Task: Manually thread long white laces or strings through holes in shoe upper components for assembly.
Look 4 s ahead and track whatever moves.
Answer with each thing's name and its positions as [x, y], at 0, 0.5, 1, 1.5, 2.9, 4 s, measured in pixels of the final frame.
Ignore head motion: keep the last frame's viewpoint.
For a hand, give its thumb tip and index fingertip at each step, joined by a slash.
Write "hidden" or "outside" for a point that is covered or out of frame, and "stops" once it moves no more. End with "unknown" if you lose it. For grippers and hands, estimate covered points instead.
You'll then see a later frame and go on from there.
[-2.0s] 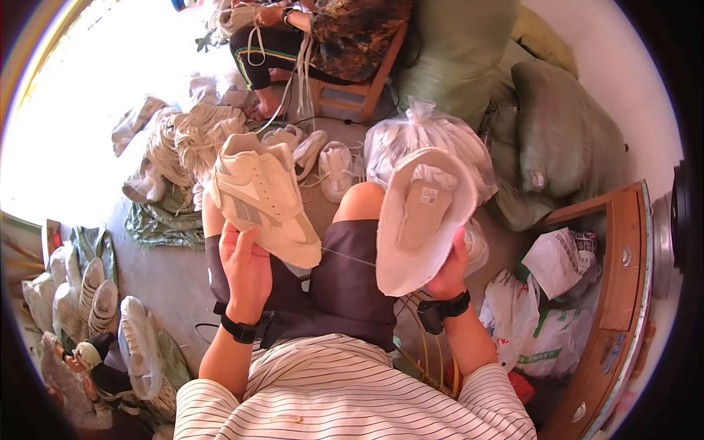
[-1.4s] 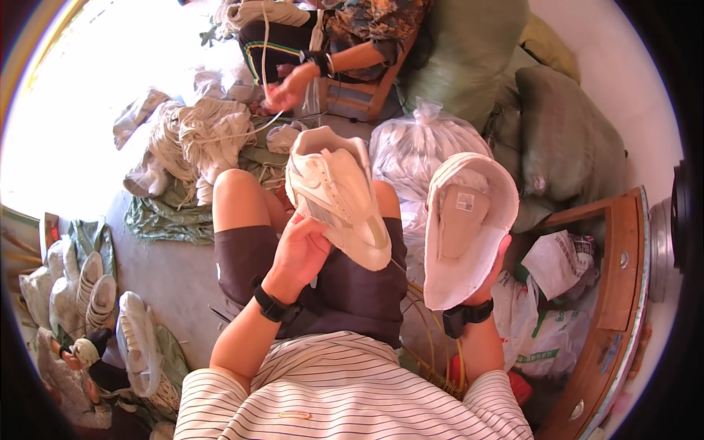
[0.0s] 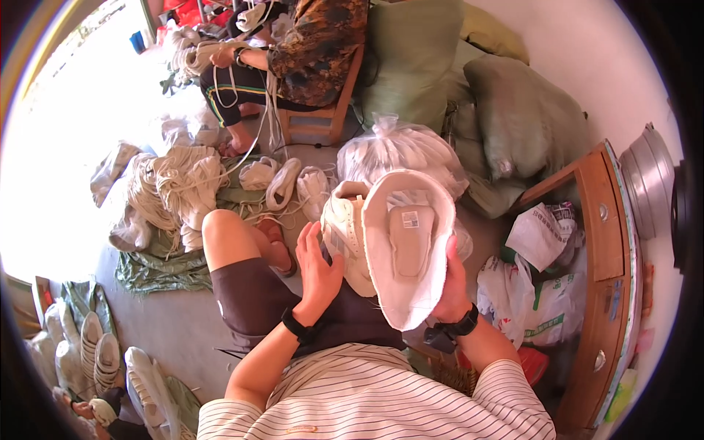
cream sneaker upper: [349, 236] [348, 187] stops
cream sneaker upper: [408, 247] [391, 254] [391, 248] [401, 248] [399, 234] [369, 244]
left hand: [337, 253]/[321, 223] [386, 263]/[394, 232] [413, 286]/[417, 267] [390, 239]/[402, 206] [421, 272]/[417, 248] [382, 293]/[380, 256]
right hand: [457, 235]/[415, 227] [432, 241]/[393, 238] [436, 241]/[397, 240] [436, 234]/[399, 236] [440, 247]/[408, 224] [420, 237]/[383, 233]

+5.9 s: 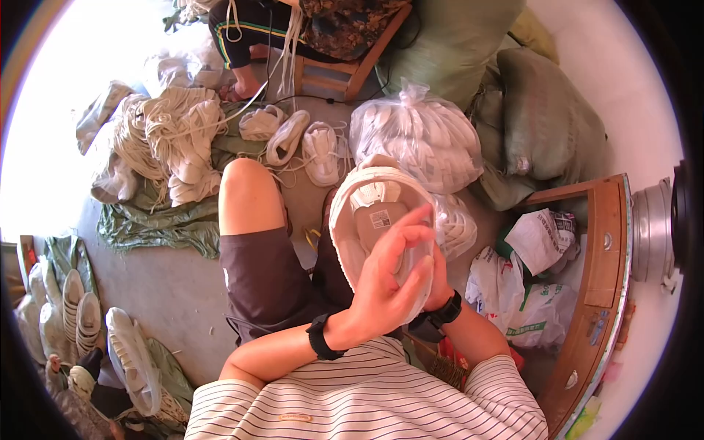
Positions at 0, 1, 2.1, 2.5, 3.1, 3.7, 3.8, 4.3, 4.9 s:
cream sneaker upper: [380, 231] [306, 201] [246, 190] [242, 193] [235, 193] [235, 198] stops
left hand: [427, 259]/[433, 235] [267, 258]/[268, 235] [234, 162]/[225, 126] [227, 166]/[227, 141] [205, 244]/[214, 236] [213, 264]/[223, 252] [217, 262]/[224, 251] [220, 257]/[224, 249] [195, 223]/[197, 217]
right hand: [435, 231]/[407, 222] [317, 217]/[352, 162] [245, 218]/[291, 153] [240, 221]/[280, 154] [248, 210]/[276, 159] [252, 214]/[278, 162] unknown

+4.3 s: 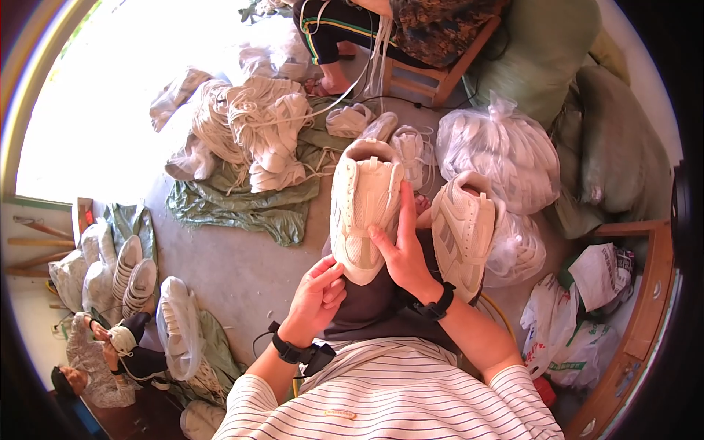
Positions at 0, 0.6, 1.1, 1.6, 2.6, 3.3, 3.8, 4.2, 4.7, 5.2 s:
cream sneaker upper: [366, 210] [367, 211] [368, 211] [366, 205] [365, 195] stops
long white shoelace: hidden hidden hidden hidden hidden [246, 95] [234, 102] [237, 107] [239, 102] [250, 102]
left hand: [338, 262]/[343, 256] [320, 229]/[322, 224] [372, 183]/[371, 158] [379, 173]/[376, 147] [253, 117]/[254, 116] [250, 89]/[252, 93] [237, 96]/[240, 97] [241, 101]/[244, 104] [241, 97]/[244, 99] [263, 107]/[269, 107]

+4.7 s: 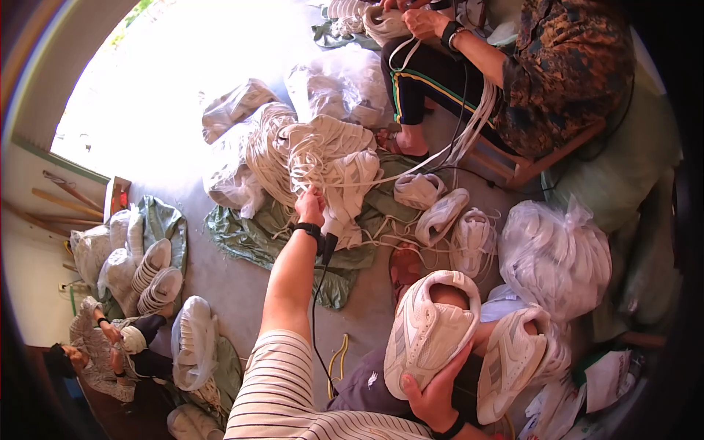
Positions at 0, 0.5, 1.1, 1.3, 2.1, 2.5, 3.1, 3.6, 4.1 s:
cream sneaker upper: [431, 337] [432, 338] [432, 355] stops
long white shoelace: [312, 188] [334, 223] outside outside hidden hidden outside outside outside
left hand: [315, 183]/[320, 187] [351, 235]/[358, 237] outside outside outside outside unknown

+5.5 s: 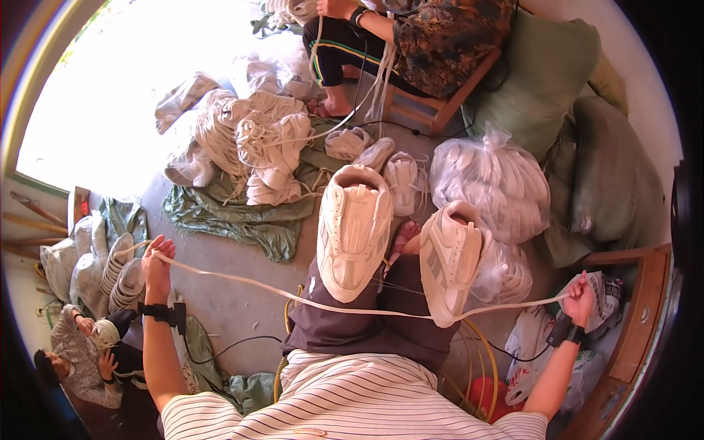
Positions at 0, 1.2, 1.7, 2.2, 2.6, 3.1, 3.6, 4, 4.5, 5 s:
long white shoelace: [357, 311] [408, 291] [385, 318] [402, 301] [419, 297] [403, 313] [417, 296] [381, 292] [350, 313] [369, 299]
left hand: [163, 244]/[166, 235] [387, 298]/[405, 306] [380, 282]/[393, 285] [405, 307]/[403, 315] [416, 311]/[413, 319] [402, 284]/[413, 290] [410, 287]/[420, 295] [393, 292]/[398, 294] [330, 263]/[349, 263] [298, 236]/[316, 237]
right hand: [589, 274]/[587, 273] [416, 300]/[398, 317] [392, 343]/[380, 344] [418, 297]/[409, 295] [422, 295]/[418, 297] [441, 286]/[427, 307] [422, 303]/[413, 332] [401, 301]/[395, 315] [381, 273]/[367, 281] [339, 312]/[332, 322]

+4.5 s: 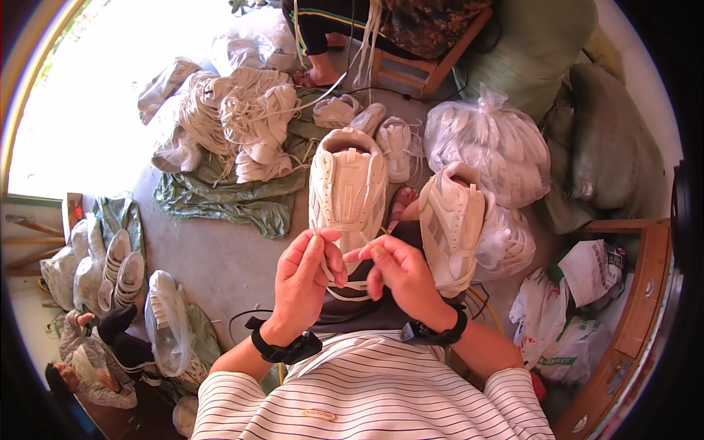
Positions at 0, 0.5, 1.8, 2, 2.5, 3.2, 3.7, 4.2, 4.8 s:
long white shoelace: [347, 295] [368, 277] [335, 268] [336, 268] [333, 275] [337, 273] [336, 274] [345, 275] [338, 203]
left hand: [319, 237]/[341, 236] [278, 208]/[299, 208] [339, 200]/[323, 197] [339, 200]/[323, 197] [332, 207]/[318, 201] [330, 217]/[335, 205] [322, 212]/[323, 202] [335, 207]/[332, 204] [306, 194]/[306, 192]
right hand: [380, 245]/[364, 256] [334, 293]/[328, 305] [360, 207]/[371, 213] [361, 207]/[372, 214] [348, 210]/[360, 217] [354, 211]/[371, 218] [361, 214]/[374, 219] [375, 218]/[383, 220] [388, 216]/[394, 219]

